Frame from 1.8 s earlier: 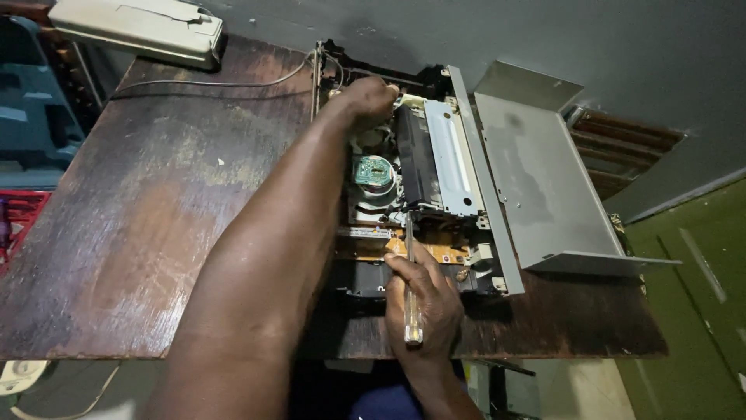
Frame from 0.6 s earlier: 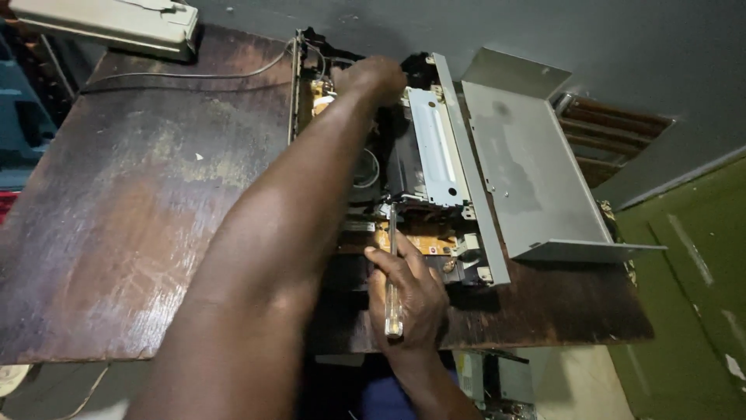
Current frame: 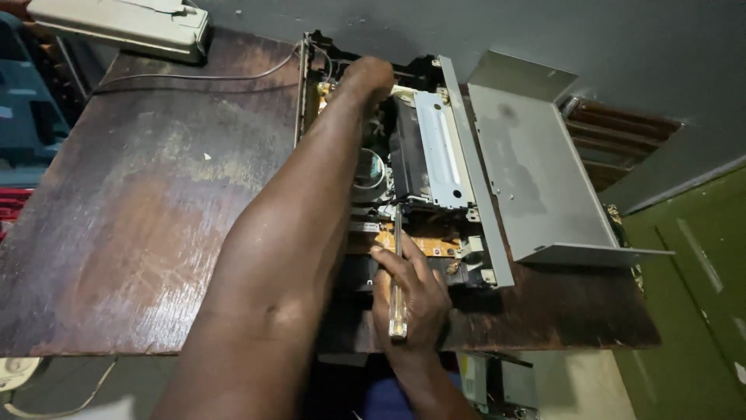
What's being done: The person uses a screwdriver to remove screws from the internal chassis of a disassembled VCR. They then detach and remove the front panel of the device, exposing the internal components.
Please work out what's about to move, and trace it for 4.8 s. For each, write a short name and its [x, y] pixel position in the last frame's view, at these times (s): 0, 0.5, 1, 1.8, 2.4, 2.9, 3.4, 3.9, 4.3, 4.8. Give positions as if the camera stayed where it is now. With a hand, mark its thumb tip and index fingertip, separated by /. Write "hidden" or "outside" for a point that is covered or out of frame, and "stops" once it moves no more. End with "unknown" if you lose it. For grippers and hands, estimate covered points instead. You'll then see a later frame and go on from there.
left hand: [376, 90]/[375, 96] [383, 90]/[387, 99] [375, 91]/[384, 94] [373, 102]/[377, 106] [375, 94]/[381, 100] [382, 82]/[386, 97] [383, 88]/[390, 97] [386, 90]/[388, 106] [390, 81]/[394, 93] [387, 106]/[397, 105]
right hand: [381, 268]/[375, 252] [385, 270]/[378, 251] [387, 270]/[377, 251] [388, 270]/[378, 249] [386, 269]/[376, 246] [386, 265]/[378, 247] [392, 271]/[379, 250] [390, 266]/[379, 244] [395, 262]/[385, 245] [397, 264]/[388, 246]

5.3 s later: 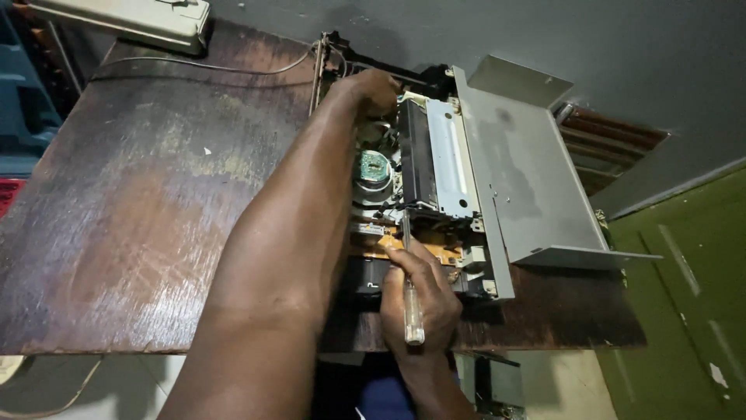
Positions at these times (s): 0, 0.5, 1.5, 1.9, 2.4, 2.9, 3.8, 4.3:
clear-handled screwdriver: [410, 287] [417, 297] [540, 248] [538, 247] [536, 245] [506, 243] [488, 235] [492, 239]
open VCR chassis with silver front panel: [406, 178] [406, 178] [410, 181] [408, 180] [404, 182] [383, 175] [378, 168] [378, 167]
left hand: [383, 106]/[398, 104] [384, 114]/[401, 90] [401, 133]/[409, 113] [393, 133]/[407, 97] [393, 74]/[390, 77] [392, 160]/[387, 169] [400, 173]/[390, 172] [392, 179]/[394, 172]
right hand: [400, 270]/[392, 251] [406, 275]/[401, 259] [524, 228]/[517, 215] [523, 228]/[516, 217] [520, 226]/[517, 214] [488, 225]/[484, 211] [470, 220]/[463, 208] [473, 221]/[466, 207]

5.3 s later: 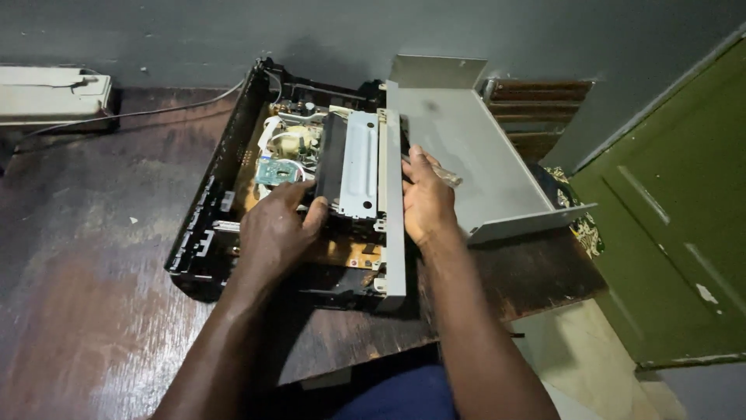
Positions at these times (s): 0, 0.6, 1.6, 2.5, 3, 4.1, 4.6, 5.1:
clear-handled screwdriver: [434, 169] [428, 176] [456, 210] [454, 213] [448, 212] [430, 207] [438, 208] [438, 208]
open VCR chassis with silver front panel: [305, 189] [302, 192] [302, 194] [298, 190] [290, 188] [276, 189] stops
left hand: [323, 202]/[313, 185] [318, 200]/[312, 188] [317, 193]/[318, 192] [314, 192]/[316, 192] [311, 182]/[306, 189] [292, 185]/[288, 188] [296, 187]/[291, 192] [297, 183]/[287, 178]
right hand: [420, 151]/[415, 151] [400, 161]/[409, 158] [421, 195]/[419, 202] [430, 198]/[423, 195] [421, 199]/[413, 195] [407, 191]/[398, 184] [413, 192]/[405, 184] [405, 193]/[402, 185]

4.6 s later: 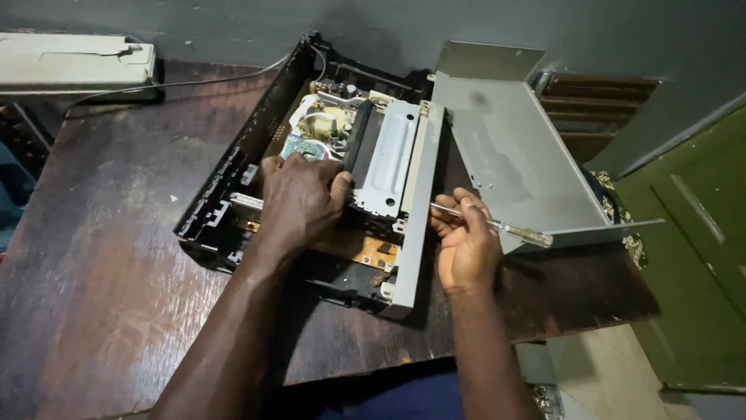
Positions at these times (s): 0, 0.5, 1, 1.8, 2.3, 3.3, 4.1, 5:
clear-handled screwdriver: [492, 224] [492, 225] [491, 221] [494, 245] [497, 32] [352, 58] [360, 60] [349, 65]
open VCR chassis with silver front panel: [326, 177] [329, 174] [330, 171] [328, 179] [329, 177] [269, 184] [270, 183] [257, 192]
left hand: [348, 179]/[341, 183] [349, 175]/[339, 167] [346, 168]/[339, 165] [339, 174]/[330, 176] [335, 160]/[323, 191] [236, 180]/[232, 227] [224, 168]/[226, 216] [237, 174]/[228, 213]
right hand: [468, 203]/[459, 193] [459, 203]/[456, 194] [470, 197]/[459, 190] [464, 208]/[445, 218] [455, 25]/[451, 38] [327, 58]/[324, 85] [336, 52]/[330, 89] [328, 61]/[339, 96]

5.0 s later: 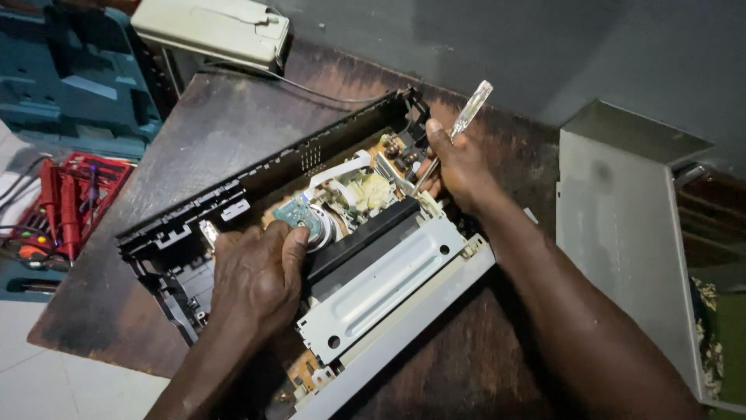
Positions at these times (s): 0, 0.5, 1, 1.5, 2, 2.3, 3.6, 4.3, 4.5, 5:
clear-handled screwdriver: [455, 131] [452, 137] [446, 146] [451, 151] [457, 148] [441, 158] [425, 165] [462, 154] [597, 187] [502, 350]
open VCR chassis with silver front panel: [321, 243] [320, 244] [317, 250] [314, 252] [317, 255] [318, 257] [321, 259] [326, 263] stops
left hand: [307, 233]/[290, 257] [295, 226]/[284, 262] [289, 231]/[287, 257] [287, 223]/[276, 260] [303, 240]/[282, 270] [305, 264]/[295, 277] [280, 273]/[300, 262] [315, 276]/[321, 267] [315, 274]/[316, 270] [314, 277]/[316, 271]
right hand: [434, 121]/[432, 156] [433, 122]/[431, 154] [431, 123]/[428, 154] [438, 126]/[433, 149] [438, 134]/[428, 159] [420, 162]/[407, 177] [410, 175]/[402, 186] [444, 149]/[423, 169] [578, 169]/[539, 178] [490, 321]/[480, 370]

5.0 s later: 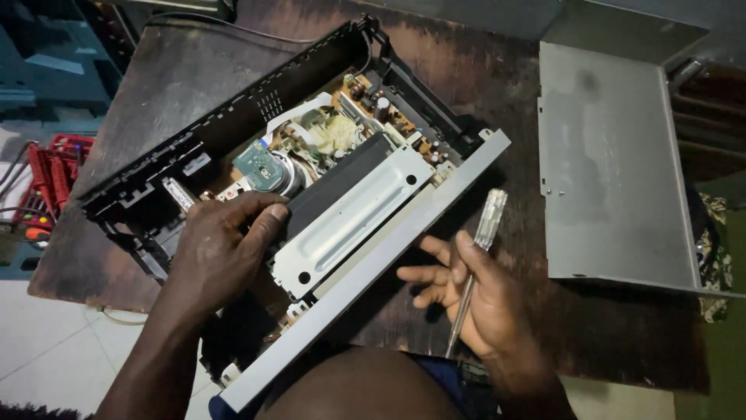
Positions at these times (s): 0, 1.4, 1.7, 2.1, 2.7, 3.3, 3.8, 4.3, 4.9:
clear-handled screwdriver: [476, 262] [480, 255] [503, 212] [488, 82] [370, 106] [366, 110] [363, 109] [361, 109] [369, 103]
left hand: [280, 209]/[287, 207] [305, 199]/[284, 226] [303, 199]/[281, 223] [300, 203]/[270, 224] [257, 230]/[266, 192] [253, 241]/[264, 187] [261, 213]/[275, 195] [265, 215]/[287, 201] [222, 251]/[238, 225]
right hand: [463, 237]/[455, 283] [468, 231]/[437, 249] [493, 191]/[457, 233] [474, 68]/[461, 103] [374, 124]/[363, 128] [359, 129]/[357, 127] [358, 132]/[353, 127] [356, 135]/[358, 138] [367, 133]/[364, 129]

